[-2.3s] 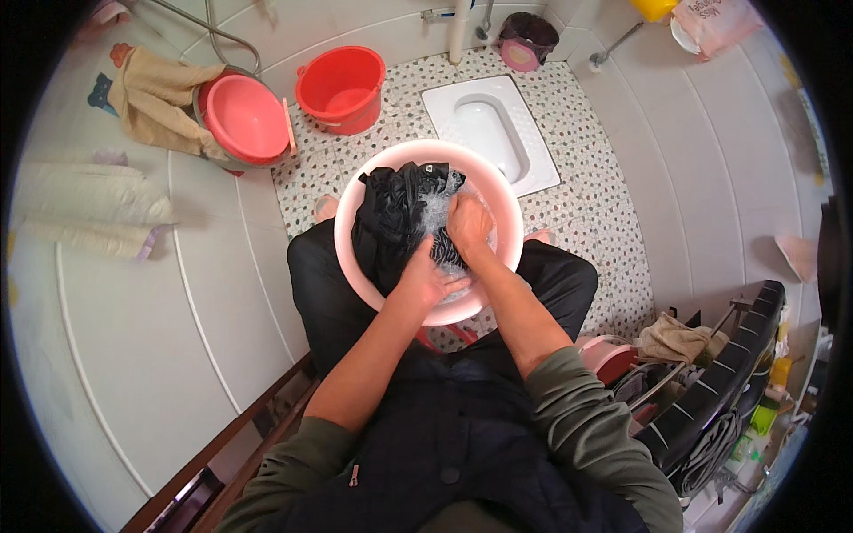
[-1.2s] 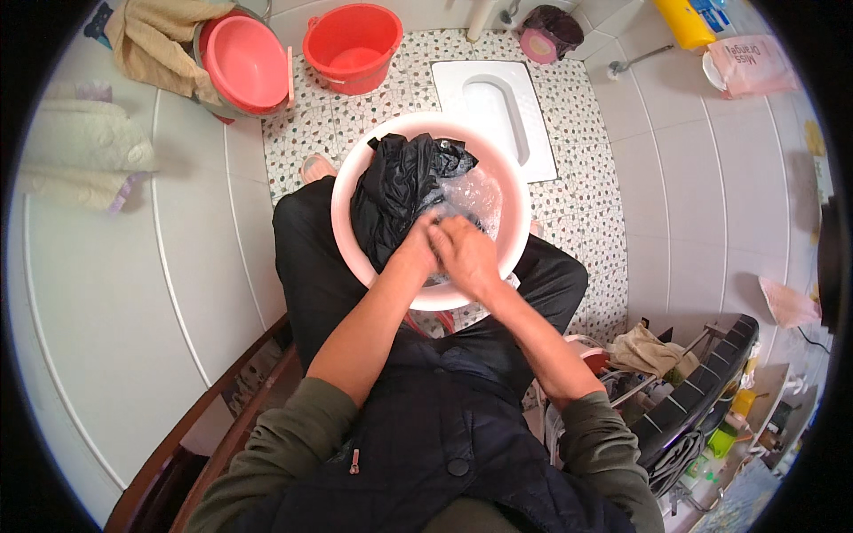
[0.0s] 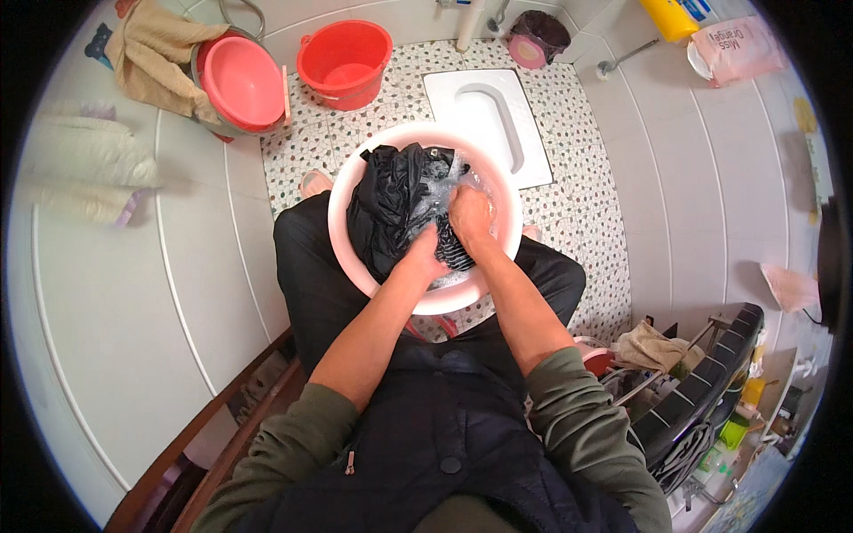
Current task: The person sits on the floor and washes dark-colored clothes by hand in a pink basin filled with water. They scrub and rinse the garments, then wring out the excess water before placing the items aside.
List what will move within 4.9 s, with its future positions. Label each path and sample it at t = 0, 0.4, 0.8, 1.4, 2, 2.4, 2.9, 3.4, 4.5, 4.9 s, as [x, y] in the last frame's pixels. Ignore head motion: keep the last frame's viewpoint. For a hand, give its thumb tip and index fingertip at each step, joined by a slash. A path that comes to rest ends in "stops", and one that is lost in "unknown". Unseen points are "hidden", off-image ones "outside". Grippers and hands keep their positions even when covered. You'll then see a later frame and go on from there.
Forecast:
dark striped garment: [452, 245] [464, 229] [446, 239] [445, 240] [444, 247] [449, 243] [441, 238] [451, 210] [446, 233] [440, 216]
left hand: [435, 221]/[456, 224] [443, 216]/[457, 219] [436, 219]/[448, 223] [436, 220]/[448, 223] [437, 217]/[449, 220] [434, 215]/[448, 219] [434, 222]/[439, 248] [434, 208]/[454, 214] [434, 211]/[451, 213] [432, 234]/[438, 222]
right hand: [453, 193]/[459, 198] [426, 224]/[433, 231] [453, 184]/[459, 195] [446, 189]/[448, 210] [441, 189]/[448, 185] [442, 202]/[454, 195] [439, 196]/[463, 188] [427, 234]/[437, 233] [455, 184]/[459, 198] [420, 233]/[431, 233]

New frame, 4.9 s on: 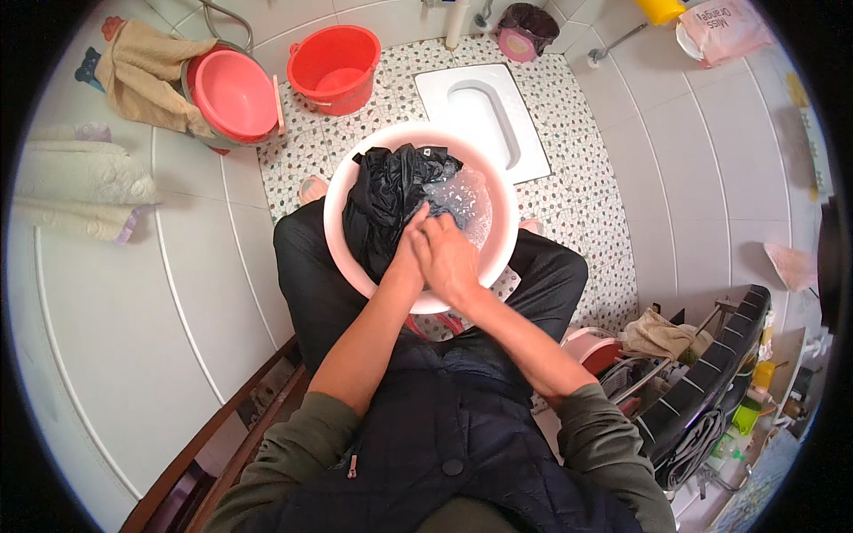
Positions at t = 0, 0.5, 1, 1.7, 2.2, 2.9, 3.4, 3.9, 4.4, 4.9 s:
dark striped garment: [439, 213] [444, 229] [436, 243] [431, 231] [441, 236] [439, 240] [439, 241] [422, 224] [439, 228] [436, 242]
left hand: [432, 232]/[437, 220] [434, 210]/[454, 208] [434, 214]/[452, 210] [421, 199]/[450, 203] [429, 217]/[444, 210] [426, 215]/[445, 212] [426, 226]/[432, 254] [442, 246]/[443, 229] [430, 215]/[450, 212] [434, 217]/[450, 214]
right hand: [418, 232]/[430, 231] [454, 187]/[462, 192] [440, 196]/[445, 201] [432, 247]/[436, 235] [446, 193]/[452, 195] [441, 192]/[447, 196] [438, 193]/[452, 185] [419, 225]/[427, 229] [441, 191]/[448, 191] [440, 193]/[446, 201]

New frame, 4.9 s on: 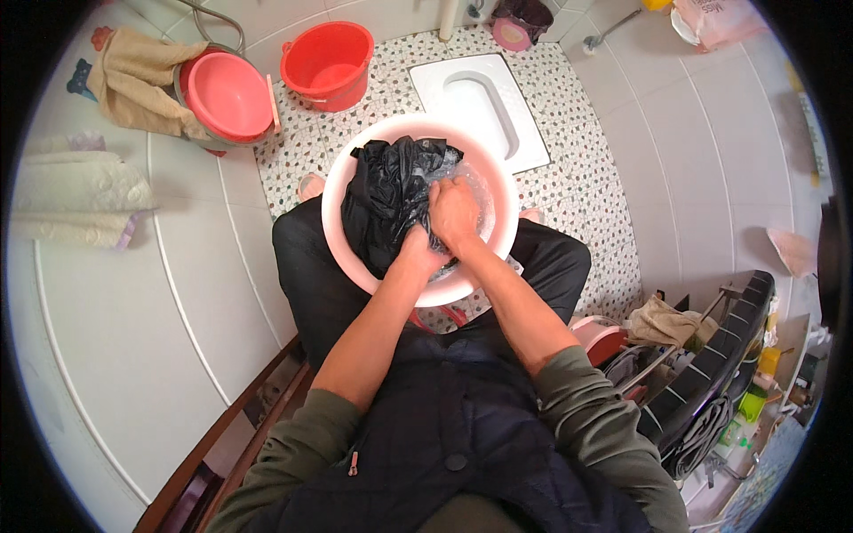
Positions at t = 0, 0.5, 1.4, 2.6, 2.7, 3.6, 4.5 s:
dark striped garment: [435, 235] [425, 221] [434, 230] [425, 221] [423, 212] [441, 248] [433, 209]
left hand: [432, 209]/[448, 206] [418, 208]/[436, 206] [424, 225]/[441, 253] [427, 205]/[443, 200] [450, 233]/[449, 226] [438, 206]/[459, 202] [368, 172]/[389, 183]
right hand: [436, 185]/[443, 193] [409, 230]/[418, 222] [434, 181]/[450, 177] [417, 229]/[427, 231] [418, 218]/[427, 225] [435, 191]/[443, 199] [493, 178]/[489, 198]

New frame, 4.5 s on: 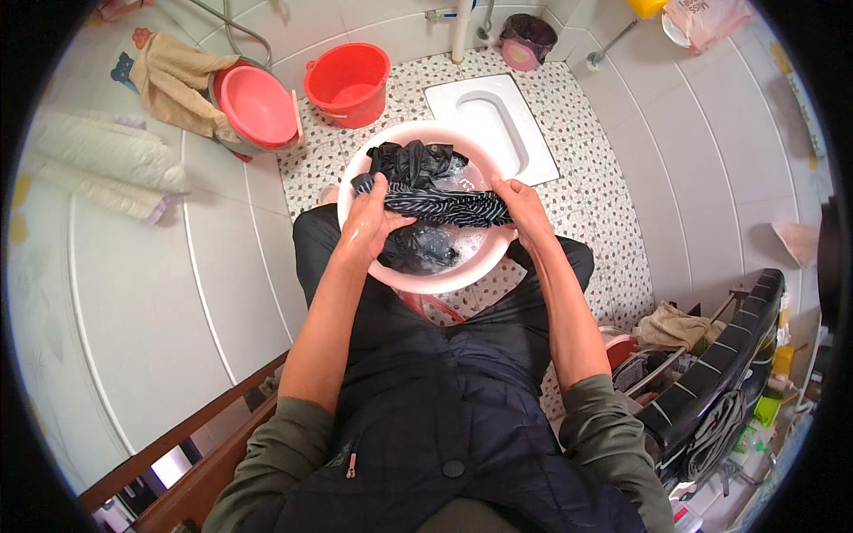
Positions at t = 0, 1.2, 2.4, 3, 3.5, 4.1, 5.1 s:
dark striped garment: [440, 207] [438, 201] [443, 212] [435, 214] [429, 218] [421, 217] [439, 223]
left hand: [381, 171]/[400, 183] [376, 157]/[374, 156] [428, 213]/[429, 211] [398, 185]/[403, 180] [391, 183]/[394, 168] [414, 200]/[419, 178] [433, 205]/[437, 236]
right hand: [494, 178]/[492, 198] [506, 200]/[513, 207] [479, 203]/[475, 210] [500, 205]/[498, 222] [446, 282]/[451, 280] [443, 211]/[434, 207] [444, 204]/[462, 195]

